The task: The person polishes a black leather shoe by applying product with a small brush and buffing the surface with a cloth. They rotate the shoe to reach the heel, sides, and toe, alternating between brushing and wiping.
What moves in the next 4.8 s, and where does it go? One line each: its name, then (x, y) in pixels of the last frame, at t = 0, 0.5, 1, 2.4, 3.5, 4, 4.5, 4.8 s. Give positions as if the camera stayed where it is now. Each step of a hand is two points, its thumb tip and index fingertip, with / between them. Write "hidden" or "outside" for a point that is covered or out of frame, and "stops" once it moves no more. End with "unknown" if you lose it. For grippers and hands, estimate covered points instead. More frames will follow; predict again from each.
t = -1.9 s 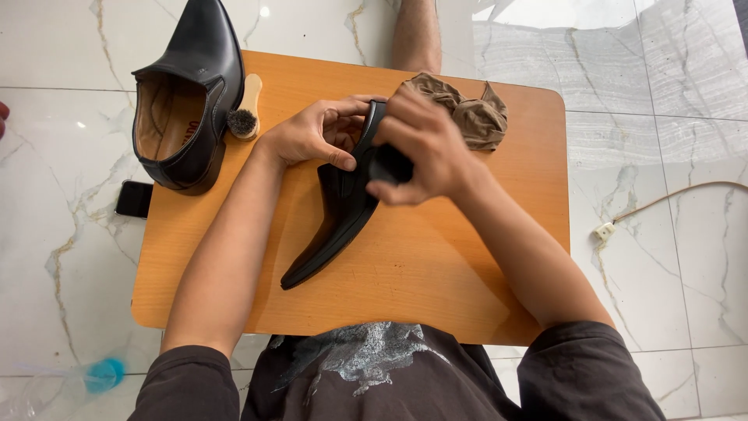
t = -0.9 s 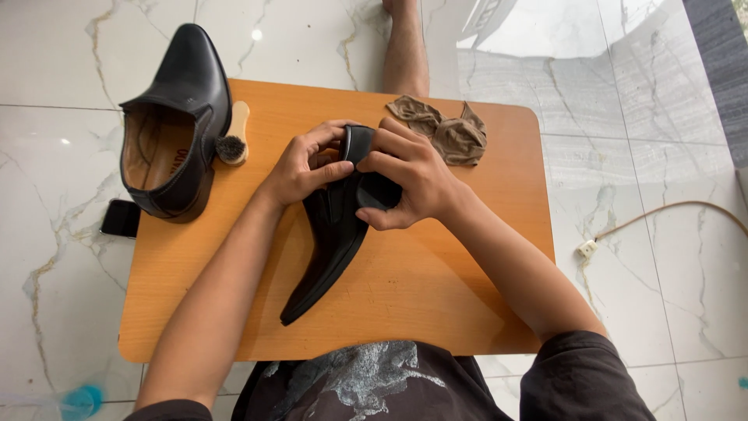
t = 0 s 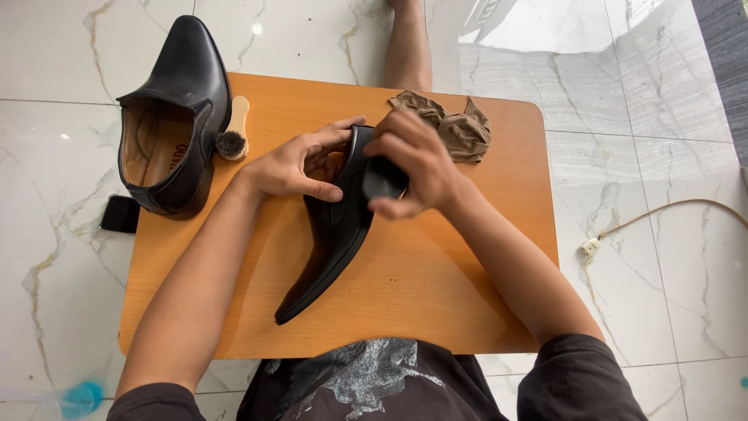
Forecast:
black leather shoe: (339, 225) (342, 221) (331, 224) (338, 223) (351, 183) (349, 205) (350, 207) (356, 191)
black oval shoe brush: (387, 171) (403, 154) (375, 196) (387, 154) (336, 266) (325, 303) (316, 313) (321, 277)
right hand: (373, 203)/(376, 155) (381, 184)/(394, 142) (359, 220)/(367, 171) (366, 183)/(378, 142) (322, 296)/(331, 239) (313, 343)/(318, 285) (306, 356)/(309, 292) (303, 306)/(325, 254)

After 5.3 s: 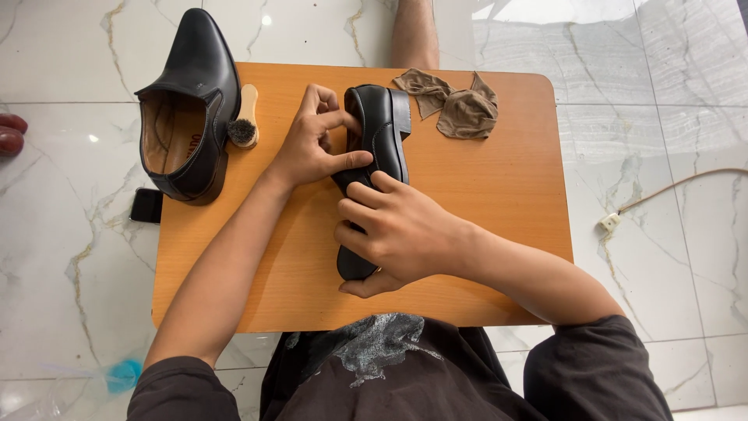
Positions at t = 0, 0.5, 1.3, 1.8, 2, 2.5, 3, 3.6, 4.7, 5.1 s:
black leather shoe: (374, 164) (375, 171) (377, 134) (367, 170) (369, 152) (367, 128) (361, 187) (344, 196) (341, 197) (340, 192)
black oval shoe brush: (356, 251) (341, 276) (352, 227) (333, 265) (341, 244) (350, 195) (396, 114) (385, 132) (389, 113) (400, 108)
left hand: (371, 162)/(355, 134) (367, 139)/(355, 149) (377, 145)/(367, 149) (375, 144)/(370, 145) (374, 141)/(371, 138) (367, 147)/(371, 137) (356, 166)/(371, 143) (350, 170)/(368, 155) (359, 167)/(372, 152) (358, 158)/(374, 132)
right hand: (344, 288)/(362, 234) (332, 307)/(341, 260) (335, 254)/(348, 207) (320, 291)/(334, 248) (331, 273)/(337, 229) (335, 220)/(349, 182) (365, 134)/(387, 106) (357, 139)/(375, 109) (386, 109)/(392, 98) (401, 101)/(385, 92)

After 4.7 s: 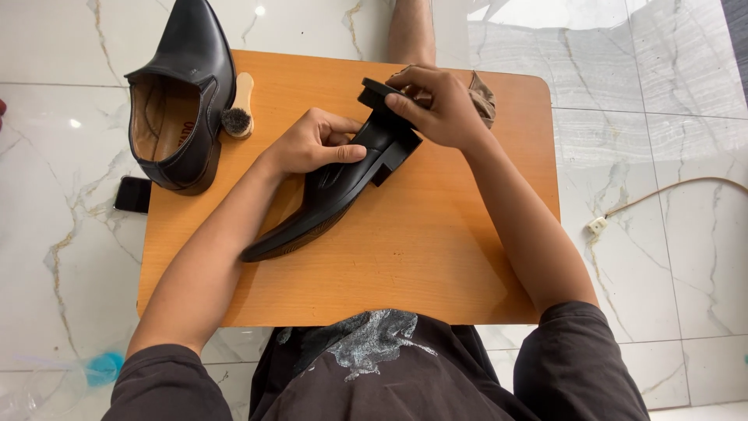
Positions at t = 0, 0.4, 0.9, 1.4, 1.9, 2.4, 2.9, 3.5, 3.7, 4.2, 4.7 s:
black leather shoe: (341, 185) (340, 180) (340, 175) (340, 175) (336, 184) (332, 189) (331, 203) (336, 193) (355, 149) (333, 187) (338, 184)
black oval shoe brush: (392, 101) (403, 95) (412, 89) (403, 90) (366, 138) (355, 136) (344, 165) (345, 145) (321, 194) (340, 170) (356, 159)
left hand: (360, 155)/(373, 140) (359, 145)/(375, 119) (357, 135)/(366, 103) (355, 127)/(366, 106) (347, 121)/(364, 108) (353, 128)/(367, 116) (352, 128)/(370, 108) (359, 133)/(373, 95) (344, 127)/(361, 92) (353, 124)/(370, 91) (347, 120)/(370, 91)
right hand: (388, 96)/(394, 85) (404, 87)/(388, 79) (421, 73)/(400, 74) (392, 102)/(393, 70) (378, 166)/(350, 112) (328, 166)/(332, 114) (320, 191)/(318, 146) (320, 191)/(318, 145) (314, 235)/(293, 190) (322, 223)/(311, 175) (336, 206)/(334, 156)

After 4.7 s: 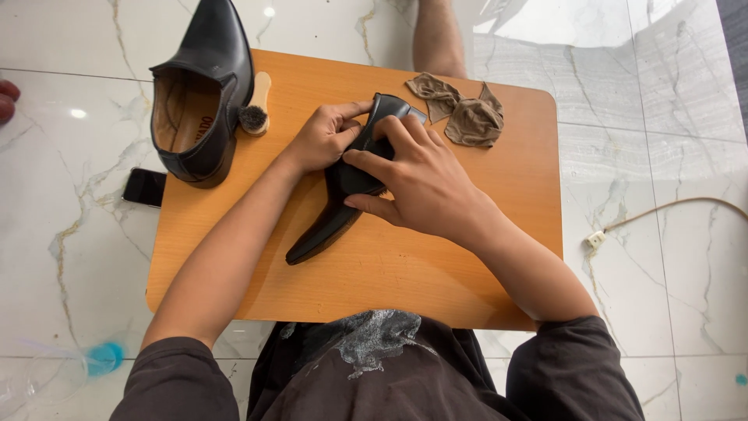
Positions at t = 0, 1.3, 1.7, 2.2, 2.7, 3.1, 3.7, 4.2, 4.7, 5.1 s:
black leather shoe: (345, 191) (345, 180) (350, 178) (351, 127) (345, 124) (348, 104) (362, 104) (326, 92) (329, 97) (340, 98)
black oval shoe brush: (368, 167) (375, 162) (384, 161) (389, 140) (382, 139) (381, 120) (393, 104) (352, 133) (347, 151) (350, 148)
left hand: (357, 129)/(381, 103) (353, 117)/(353, 140) (337, 169)/(349, 160) (336, 91)/(317, 55) (311, 119)/(336, 59) (334, 82)/(342, 50) (334, 87)/(346, 52) (297, 86)/(311, 33) (301, 90)/(319, 39) (311, 85)/(344, 51)
right hand: (346, 211)/(347, 163) (351, 195)/(359, 148) (357, 192)/(372, 149) (365, 168)/(395, 148) (356, 159)/(382, 117) (365, 132)/(385, 94) (398, 101)/(412, 103) (351, 155)/(369, 126) (336, 169)/(353, 120) (338, 173)/(359, 117)

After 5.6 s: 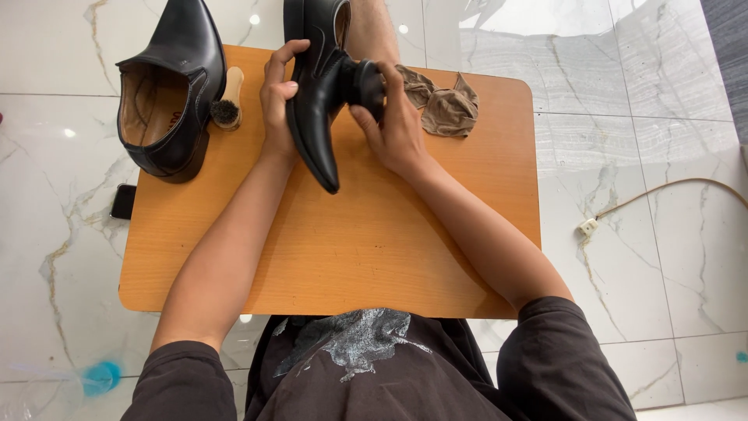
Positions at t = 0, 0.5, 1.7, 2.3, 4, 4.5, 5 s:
black leather shoe: (318, 88) (338, 99) (317, 115) (327, 146) (356, 201) stops
black oval shoe brush: (366, 88) (375, 88) (338, 150) (351, 97) (360, 101) (376, 100) (376, 103)
left hand: (291, 85)/(308, 45) (335, 104)/(337, 68) (305, 97)/(297, 35) (315, 83)/(320, 58) unknown
right hand: (348, 113)/(374, 69) (364, 100)/(381, 59) (330, 165)/(334, 110) (338, 123)/(353, 61) (364, 102)/(367, 85) (379, 101)/(383, 83) (379, 104)/(382, 88)

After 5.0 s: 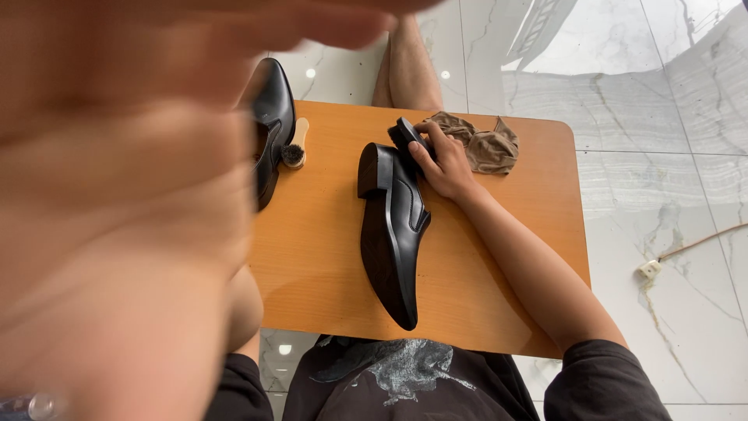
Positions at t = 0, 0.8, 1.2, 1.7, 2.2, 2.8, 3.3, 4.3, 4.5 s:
black leather shoe: (393, 232) (377, 221) (367, 219) (363, 216) (370, 222) (391, 231) (402, 233) (403, 235) (395, 231)
black oval shoe brush: (410, 143) (412, 135) (416, 134) (411, 142) (416, 122) (419, 136) (418, 142) stops
left hand: (456, 72)/outside (375, 148)/(376, 124) (364, 132)/(387, 123) (351, 124)/(381, 131) (371, 136)/(397, 144) (395, 162)/(404, 144) (402, 169)/(404, 150) (407, 169)/(405, 152) (395, 158)/(395, 146)
right hand: (412, 143)/(416, 129) (409, 149)/(416, 119) (424, 133)/(418, 124) (414, 140)/(405, 133) (432, 126)/(418, 98) (435, 124)/(407, 109) (420, 140)/(402, 126) (419, 144)/(405, 132) (425, 145)/(405, 127)

